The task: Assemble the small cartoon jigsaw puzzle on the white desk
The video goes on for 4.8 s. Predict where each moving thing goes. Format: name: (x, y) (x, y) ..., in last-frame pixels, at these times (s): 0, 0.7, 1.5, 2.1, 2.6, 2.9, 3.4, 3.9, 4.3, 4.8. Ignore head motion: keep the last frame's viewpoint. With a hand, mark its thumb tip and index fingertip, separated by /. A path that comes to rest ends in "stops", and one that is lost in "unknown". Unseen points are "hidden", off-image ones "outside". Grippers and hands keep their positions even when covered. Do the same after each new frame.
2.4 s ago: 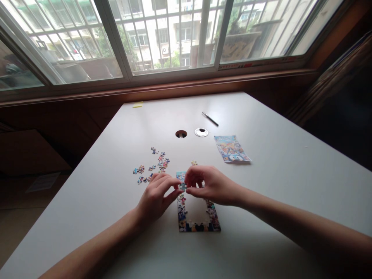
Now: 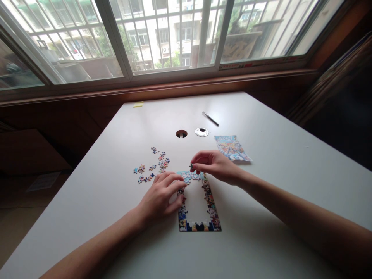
light blue puzzle piece: (192, 167) (193, 172) (191, 180) (190, 181) (192, 182) (192, 181) (191, 182) (191, 178) (193, 169) (191, 174)
right hand: (193, 167)/(192, 166) (195, 172)/(193, 171) (196, 179)/(196, 182) (194, 182)/(191, 180) (202, 177)/(194, 182) (197, 179)/(191, 178) (194, 184)/(198, 185) (194, 174)/(198, 179) (194, 167)/(196, 169) (194, 177)/(191, 173)

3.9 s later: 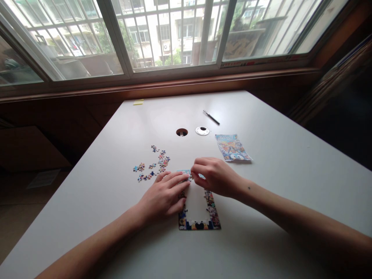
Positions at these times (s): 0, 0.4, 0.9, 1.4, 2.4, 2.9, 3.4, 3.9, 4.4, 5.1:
light blue puzzle piece: (191, 177) (193, 168) (191, 173) (192, 167) (193, 172) (192, 177) (191, 179) (192, 181) stops
right hand: (195, 173)/(198, 178) (194, 166)/(196, 168) (194, 176)/(191, 172) (194, 166)/(189, 165) (197, 174)/(191, 173) (196, 178)/(191, 177) (196, 180)/(193, 182) (197, 181)/(195, 184) (197, 181)/(197, 186) (200, 178)/(195, 182)

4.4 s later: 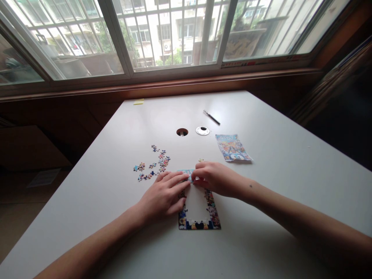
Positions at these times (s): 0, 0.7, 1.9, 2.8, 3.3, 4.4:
multicolored puzzle piece: hidden hidden (159, 156) (198, 174) (192, 176) (198, 180)
left hand: (183, 199)/(192, 183) (185, 201)/(191, 185) (161, 157)/(163, 154) (194, 176)/(200, 175) (189, 177)/(196, 176) (192, 181)/(196, 181)
right hand: (198, 181)/(197, 186) (200, 178)/(195, 182) (207, 156)/(204, 157) (204, 179)/(202, 179) (206, 179)/(205, 181) (202, 181)/(202, 181)

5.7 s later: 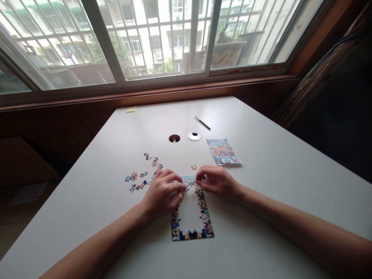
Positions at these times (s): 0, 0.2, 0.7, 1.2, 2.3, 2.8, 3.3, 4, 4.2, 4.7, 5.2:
left hand: (181, 190)/(187, 191) (180, 190)/(186, 192) (180, 192)/(187, 192) (181, 191)/(187, 191) (179, 187)/(185, 187) (128, 167)/(131, 168) (127, 173)/(132, 172) (133, 171)/(135, 170) (135, 172)/(138, 169) (136, 173)/(139, 161) (148, 180)/(154, 175)
right hand: (199, 183)/(199, 184) (200, 184)/(199, 186) (198, 186)/(194, 187) (197, 186)/(191, 189) (208, 178)/(194, 183) (201, 168)/(196, 168) (203, 168)/(197, 169) (203, 170)/(197, 168) (203, 170)/(197, 167) (204, 164)/(200, 161) (204, 167)/(200, 164)

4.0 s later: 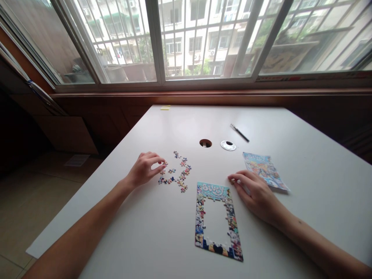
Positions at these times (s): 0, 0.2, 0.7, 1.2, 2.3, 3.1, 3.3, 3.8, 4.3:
yellow puzzle piece: hidden (232, 180) (236, 178) (235, 179) (207, 201) stops
left hand: (164, 166)/(166, 164) (165, 166)/(168, 165) (166, 168)/(170, 157) (178, 178)/(185, 175) (205, 206)/(208, 201) (197, 204)/(205, 206) stops
right hand: (236, 184)/(229, 180) (236, 184)/(229, 179) (240, 178)/(234, 174) (239, 181)/(234, 177) (212, 206)/(214, 201) (212, 204)/(207, 206) (212, 205)/(206, 207) (212, 204)/(206, 205) (223, 199)/(210, 202)

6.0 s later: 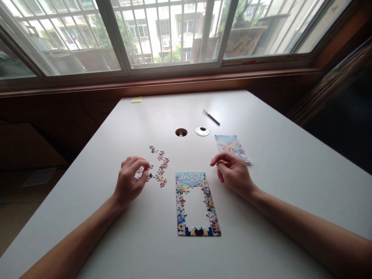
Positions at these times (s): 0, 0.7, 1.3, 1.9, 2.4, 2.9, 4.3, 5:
left hand: (147, 167)/(150, 170) (132, 161)/(138, 162) (132, 162)/(138, 164) (133, 163)/(139, 164) (134, 163)/(139, 165) (135, 163)/(139, 165) (135, 164)/(139, 166) (132, 167)/(132, 168)

